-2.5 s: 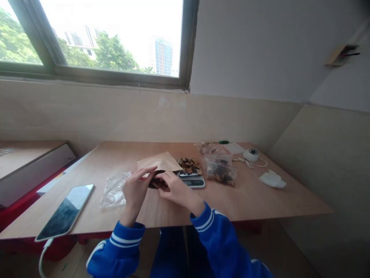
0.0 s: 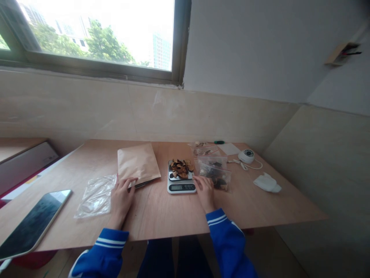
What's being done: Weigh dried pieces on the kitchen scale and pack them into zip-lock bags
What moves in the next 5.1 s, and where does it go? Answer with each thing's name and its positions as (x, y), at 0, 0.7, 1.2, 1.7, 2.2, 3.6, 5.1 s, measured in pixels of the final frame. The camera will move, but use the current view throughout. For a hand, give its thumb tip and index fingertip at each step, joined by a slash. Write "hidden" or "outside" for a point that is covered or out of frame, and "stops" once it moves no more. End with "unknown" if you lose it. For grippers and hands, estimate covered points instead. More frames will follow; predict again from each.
left hand: (134, 184)/(137, 179) (132, 186)/(137, 179) (125, 187)/(131, 179) (126, 186)/(133, 180) (127, 186)/(133, 181) (138, 182)/(139, 176) (117, 191)/(113, 186)
right hand: (196, 181)/(194, 178) (206, 199)/(201, 197) (206, 198)/(203, 193) (172, 178)/(168, 175) (172, 174)/(169, 175) (204, 195)/(203, 196) (174, 218)/(168, 222)

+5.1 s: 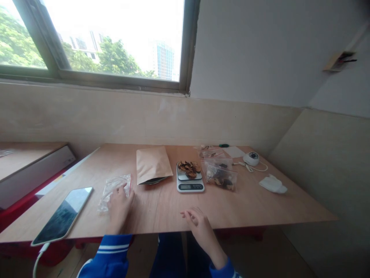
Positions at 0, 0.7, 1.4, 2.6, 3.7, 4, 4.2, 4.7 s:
clear zip-lock bag: (114, 192) (169, 173) (183, 175) (173, 188) (170, 185) stops
pile of dried brown pieces: (188, 168) (188, 168) (188, 168) (183, 169) (183, 166) stops
left hand: (132, 188)/(129, 184) (173, 198)/(176, 187) (168, 187)/(170, 189) (171, 188)/(171, 188) (160, 190)/(159, 191) (162, 189)/(161, 189) (162, 189)/(161, 188) (166, 188)/(165, 186)
right hand: (186, 211)/(180, 215) (176, 189)/(172, 184) (196, 175)/(195, 182) (180, 168)/(180, 177) (182, 176)/(184, 161) (186, 169)/(184, 166) (187, 167)/(185, 169) (182, 152)/(175, 162)

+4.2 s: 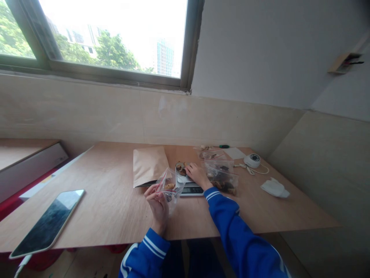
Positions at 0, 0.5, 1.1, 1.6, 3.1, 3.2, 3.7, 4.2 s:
right hand: (186, 169)/(184, 170) (183, 154)/(174, 164) (178, 171)/(177, 166) (186, 157)/(187, 166) (199, 173)/(199, 175) (198, 172)/(198, 173) (184, 158)/(180, 160) (178, 162)/(180, 162)

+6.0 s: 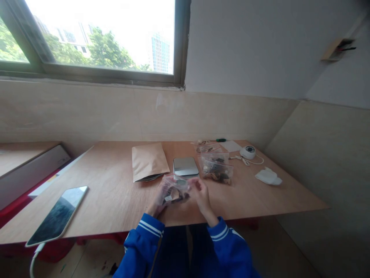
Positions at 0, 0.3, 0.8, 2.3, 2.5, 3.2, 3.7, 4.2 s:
clear zip-lock bag: (174, 192) (188, 188) (188, 192) (187, 194) (187, 194) (181, 194) stops
pile of dried brown pieces: (175, 195) (188, 193) (188, 196) (187, 197) (187, 197) (180, 197) stops
left hand: (171, 178)/(173, 180) (176, 183)/(180, 180) (173, 181)/(174, 180) (176, 183)/(176, 182) (176, 184)/(175, 184) (174, 184)/(174, 184) stops
right hand: (191, 180)/(190, 183) (201, 179)/(200, 181) (205, 179)/(200, 181) (200, 181)/(198, 180) (200, 181)/(198, 180) (178, 185)/(176, 184) (179, 182)/(177, 186) (173, 184)/(173, 183)

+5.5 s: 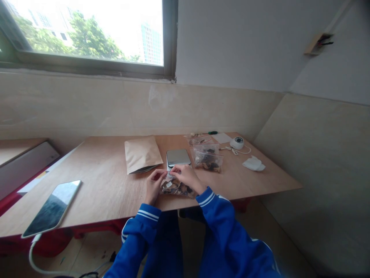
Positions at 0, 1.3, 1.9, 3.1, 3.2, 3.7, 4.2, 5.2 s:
brown kraft paper pouch with red label: (143, 154) (143, 154) (143, 154) (143, 154) (143, 154) (142, 153) (146, 147) (144, 156)
clear zip-lock bag: (175, 186) (176, 184) (206, 174) (205, 161) (204, 161) (204, 161) (204, 161) (205, 164)
pile of dried brown pieces: (177, 188) (177, 186) (207, 177) (204, 166) (204, 166) (203, 166) (203, 166) (205, 169)
left hand: (167, 173)/(166, 173) (164, 172)/(165, 172) (164, 171)/(169, 173) (166, 172)/(169, 176) (164, 172)/(167, 174) (135, 170)/(134, 164) (133, 145)/(132, 147) (141, 169)/(138, 167)
right hand: (170, 173)/(170, 174) (180, 173)/(178, 176) (213, 164)/(211, 164) (213, 163)/(212, 160) (213, 163)/(212, 160) (213, 163)/(212, 160) (213, 163)/(212, 160) (214, 166)/(213, 155)

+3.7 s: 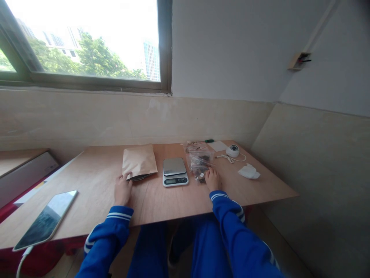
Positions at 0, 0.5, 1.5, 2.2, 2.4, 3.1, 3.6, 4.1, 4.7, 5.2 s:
clear zip-lock bag: (200, 169) (200, 169) (201, 172) (163, 191) (155, 194) (175, 187) (156, 181) (149, 183) (150, 182) (152, 181)
pile of dried brown pieces: (199, 175) (199, 175) (201, 178) hidden hidden (177, 193) (156, 187) (151, 185) (152, 186) (154, 185)
small pinch of dried brown pieces: hidden hidden hidden hidden hidden hidden hidden hidden (158, 171) (154, 138)
left hand: (132, 180)/(131, 173) (130, 155)/(128, 157) (135, 179)/(132, 177) (169, 192)/(176, 195) (165, 196)/(167, 202) (163, 201)/(164, 214) (162, 192)/(160, 183) (158, 188)/(156, 182) stops
right hand: (209, 171)/(208, 168) (209, 171)/(208, 168) (210, 174)/(209, 164) (173, 189)/(168, 190) (167, 197)/(160, 198) (184, 172)/(184, 176) (165, 169)/(166, 160) (152, 194)/(145, 187) (159, 177)/(152, 172) (152, 142)/(150, 134)

